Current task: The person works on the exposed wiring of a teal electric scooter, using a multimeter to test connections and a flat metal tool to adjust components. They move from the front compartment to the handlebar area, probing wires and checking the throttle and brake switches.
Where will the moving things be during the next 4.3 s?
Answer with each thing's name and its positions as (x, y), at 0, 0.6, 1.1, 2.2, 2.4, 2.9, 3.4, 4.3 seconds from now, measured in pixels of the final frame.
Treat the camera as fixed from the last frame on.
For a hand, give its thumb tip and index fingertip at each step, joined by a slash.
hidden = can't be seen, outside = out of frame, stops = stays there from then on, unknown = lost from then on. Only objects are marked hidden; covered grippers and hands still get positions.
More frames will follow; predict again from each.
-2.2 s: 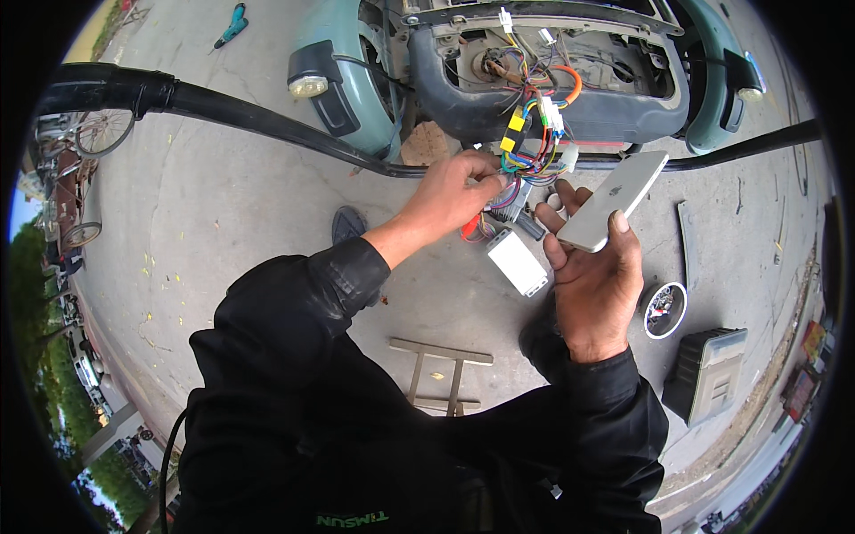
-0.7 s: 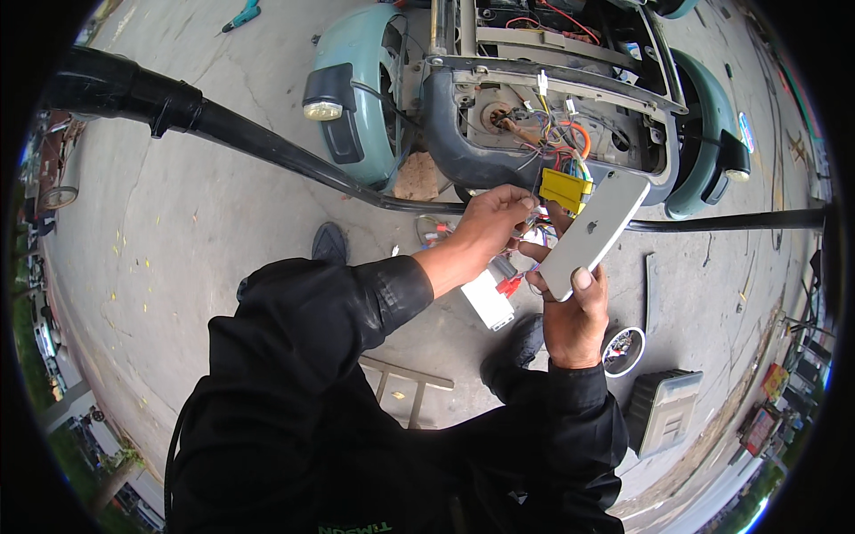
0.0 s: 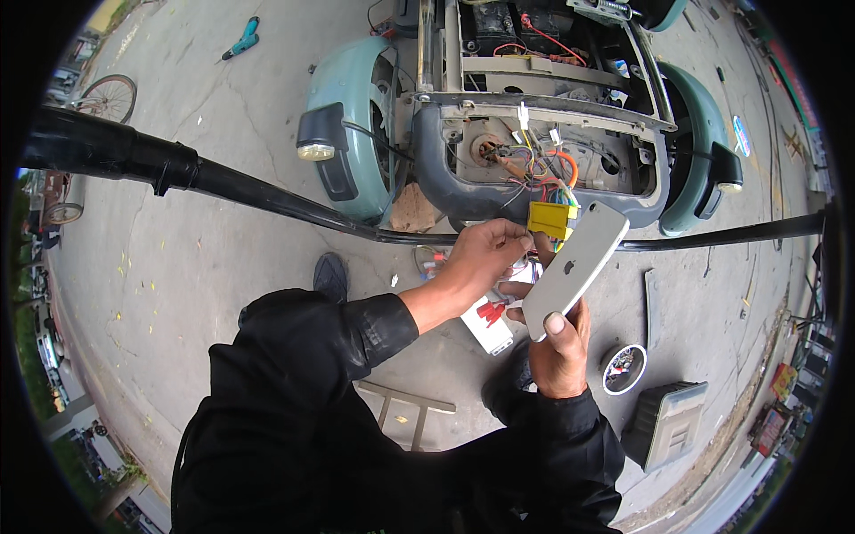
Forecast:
left hand: (527, 243)/(530, 241) (542, 253)/(551, 253) (531, 240)/(536, 248) (530, 245)/(531, 257) (532, 243)/(529, 257) (536, 240)/(528, 254) (530, 232)/(530, 247) (524, 245)/(532, 244)
right hand: (551, 316)/(542, 252) (563, 316)/(554, 255) (563, 311)/(550, 250) (540, 314)/(538, 255) (545, 311)/(541, 252) (544, 310)/(547, 247) (550, 306)/(549, 244) (565, 301)/(554, 242)

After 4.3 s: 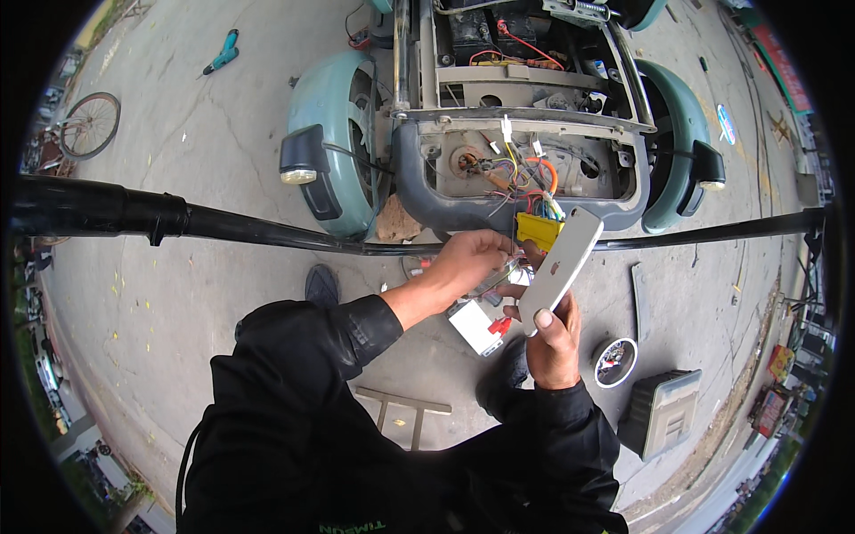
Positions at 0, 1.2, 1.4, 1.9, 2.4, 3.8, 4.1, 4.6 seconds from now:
white smartphone: (561, 270) (600, 311) (600, 322) (593, 343) (510, 310) (549, 267) stops
left hand: (506, 254)/(514, 251) (513, 236)/(507, 242) (516, 236)/(511, 228) (522, 236)/(524, 229) (522, 240)/(524, 241) (527, 249)/(518, 251) (521, 247)/(519, 248) (518, 241)/(518, 251)
right hand: (543, 313)/(534, 252) (581, 314)/(561, 302) (580, 321)/(561, 309) (555, 348)/(563, 314) (470, 351)/(494, 303) (490, 299)/(535, 259) stops

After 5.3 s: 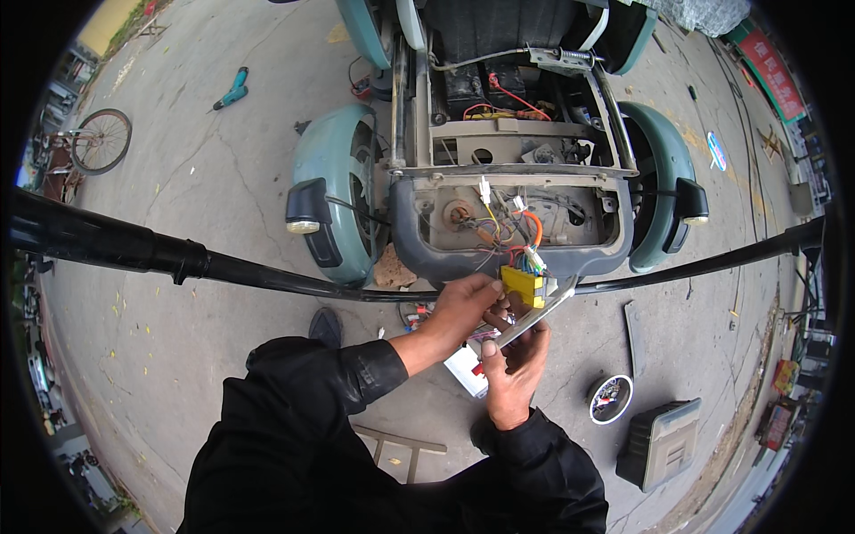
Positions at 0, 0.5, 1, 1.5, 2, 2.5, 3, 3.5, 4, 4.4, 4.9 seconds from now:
white smartphone: (534, 315) (531, 313) (537, 326) (552, 370) (471, 368) (470, 367) (469, 374) (469, 374) (469, 374) (469, 374) hidden
left hand: (499, 283)/(505, 297) (496, 304)/(502, 312) (496, 308)/(502, 308) (492, 292)/(496, 293) (483, 299)/(487, 297) (480, 304)/(481, 299) (479, 317)/(478, 313) (462, 314)/(460, 307) (418, 355)/(423, 324) (309, 445)/(305, 421) (280, 468)/(283, 452)
right hand: (481, 344)/(526, 302) (482, 347)/(523, 306) (490, 356)/(525, 315) (530, 365)/(532, 373) (451, 374)/(474, 386) (450, 375)/(473, 383) (526, 360)/(528, 358) (481, 330)/(479, 304) (564, 380)/(578, 356) (489, 376)/(500, 349) (171, 352)/(153, 314)

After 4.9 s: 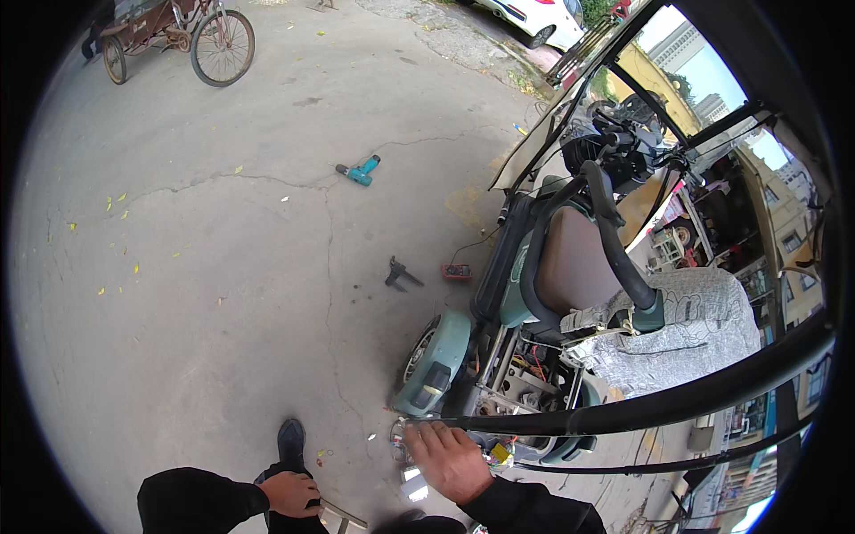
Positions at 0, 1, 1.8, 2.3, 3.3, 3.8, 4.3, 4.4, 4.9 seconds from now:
left hand: (321, 509)/(315, 497) (204, 415)/(205, 415) (408, 97)/(407, 99) (558, 137)/(560, 141) (591, 175)/(602, 172) (600, 172)/(607, 170) stops
right hand: (423, 451)/(420, 431) (425, 432)/(429, 437) (540, 161)/(564, 171) (589, 177)/(595, 187) (599, 184)/(597, 184) (603, 181)/(603, 181) (602, 174)/(606, 178) (600, 172)/(605, 177) (589, 163)/(599, 170)

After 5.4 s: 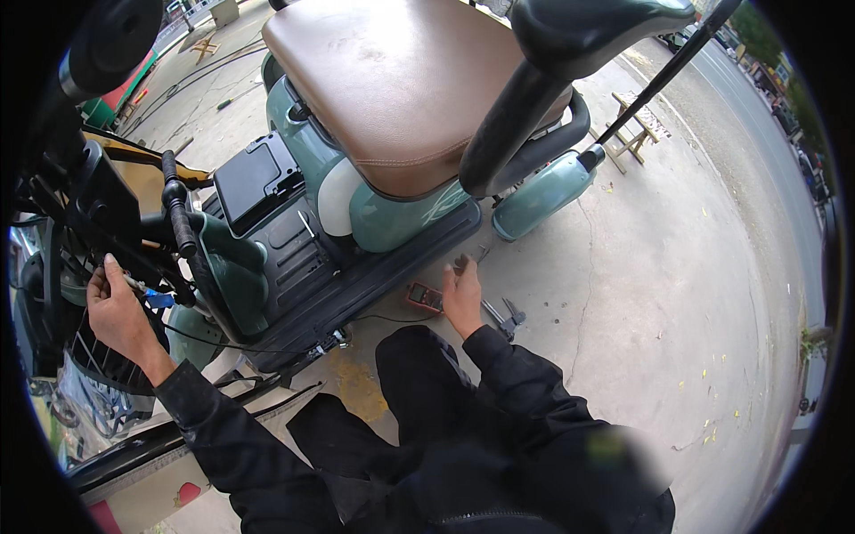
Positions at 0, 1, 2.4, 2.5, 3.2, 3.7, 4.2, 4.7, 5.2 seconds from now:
red and black multimeter: (426, 298) (426, 298) (426, 298) (426, 298) (455, 323) (357, 359) (332, 306) (314, 314) (287, 274)
red-tipped test probe: (476, 259) hidden (588, 232) (618, 235) (605, 274) (369, 309) (358, 307) (308, 304) (279, 269)
black test probe with blue tape: (144, 292) hidden (154, 270) stops
left hand: (110, 252)/(114, 267) (504, 179)/(498, 184) (466, 348)/(474, 335) (455, 329)/(458, 311) (452, 335)/(438, 336) (346, 375)/(355, 327) (318, 311)/(340, 294) (286, 297)/(309, 294) (272, 278)/(288, 270)
right hand: (442, 268)/(459, 252) (442, 343)/(442, 343) (578, 212)/(560, 217) (603, 221)/(582, 220) (585, 296)/(572, 300) (371, 336)/(359, 321) (347, 316)/(342, 293) (306, 306)/(302, 300) (286, 275)/(283, 268)

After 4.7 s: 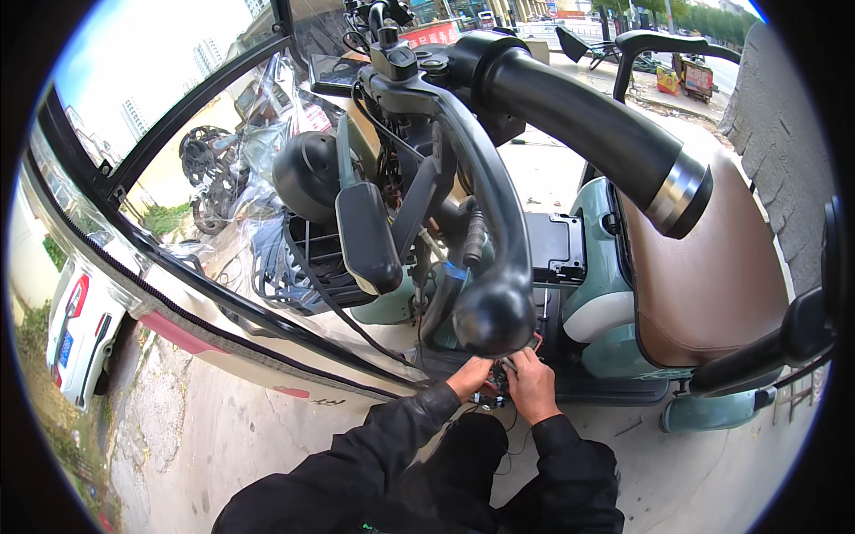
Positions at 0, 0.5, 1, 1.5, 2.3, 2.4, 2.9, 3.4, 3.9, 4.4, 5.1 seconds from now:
red and black multimeter: (505, 374) (505, 327) (506, 320) stops
red-tipped test probe: (509, 364) (503, 319) (533, 309) (443, 217) (438, 230) (439, 230) (430, 243) (418, 242) (411, 242) (417, 245) (421, 248)
black test probe with blue tape: (445, 262) (445, 262) (445, 262) (422, 234) (422, 242) (422, 243) (422, 248) (419, 252) (409, 255) (414, 256) (420, 257)
left hand: (494, 344)/(509, 355) (492, 320)/(505, 323) (505, 319)/(501, 327) (417, 263)/(412, 249) (419, 231)/(405, 214) (420, 235)/(405, 217) (410, 218)/(399, 207) (403, 194)/(391, 200) (401, 200)/(398, 213) stops
right hand: (508, 365)/(510, 359) (507, 328)/(508, 322) (520, 303)/(517, 305) (435, 228)/(422, 225) (419, 243)/(416, 233) (421, 241)/(416, 233) (428, 249)/(427, 250) (421, 249)/(416, 247) (414, 251)/(408, 244) (417, 251)/(405, 251) (427, 251)/(421, 241)

